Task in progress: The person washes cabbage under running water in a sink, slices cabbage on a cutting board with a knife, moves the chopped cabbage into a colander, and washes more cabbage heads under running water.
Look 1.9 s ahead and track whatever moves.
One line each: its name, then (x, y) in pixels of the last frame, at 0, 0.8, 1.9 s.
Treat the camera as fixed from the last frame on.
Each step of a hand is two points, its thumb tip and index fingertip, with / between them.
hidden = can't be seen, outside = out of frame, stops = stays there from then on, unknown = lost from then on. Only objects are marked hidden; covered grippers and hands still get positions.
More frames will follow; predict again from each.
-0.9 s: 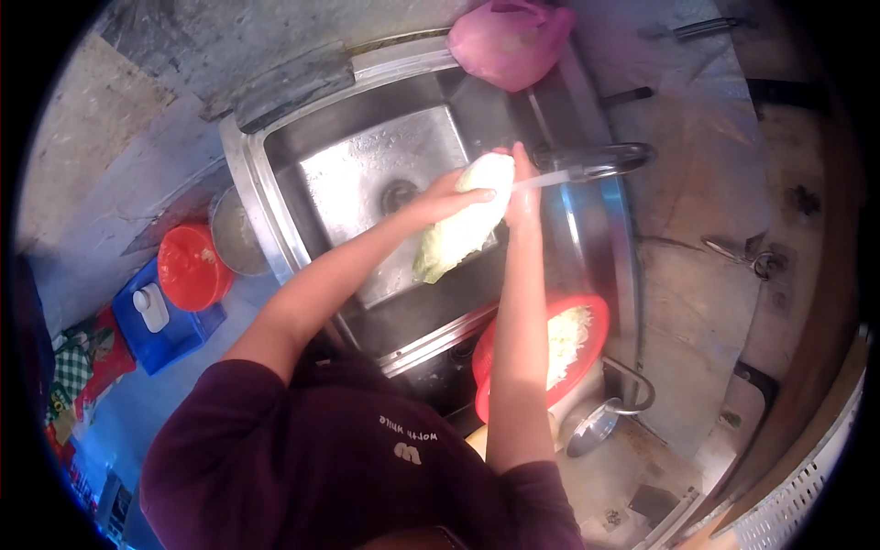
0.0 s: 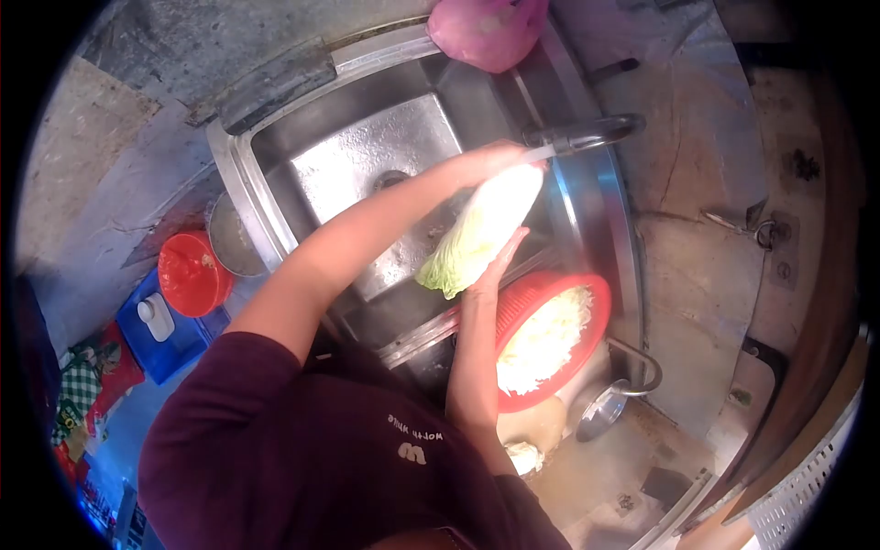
pale green napa cabbage head: (483, 228) (457, 217) (479, 205)
left hand: (544, 165)/(547, 169) (466, 181)/(470, 174) (498, 218)/(484, 167)
right hand: (529, 231)/(498, 204) (469, 130)/(481, 126) (541, 163)/(540, 162)

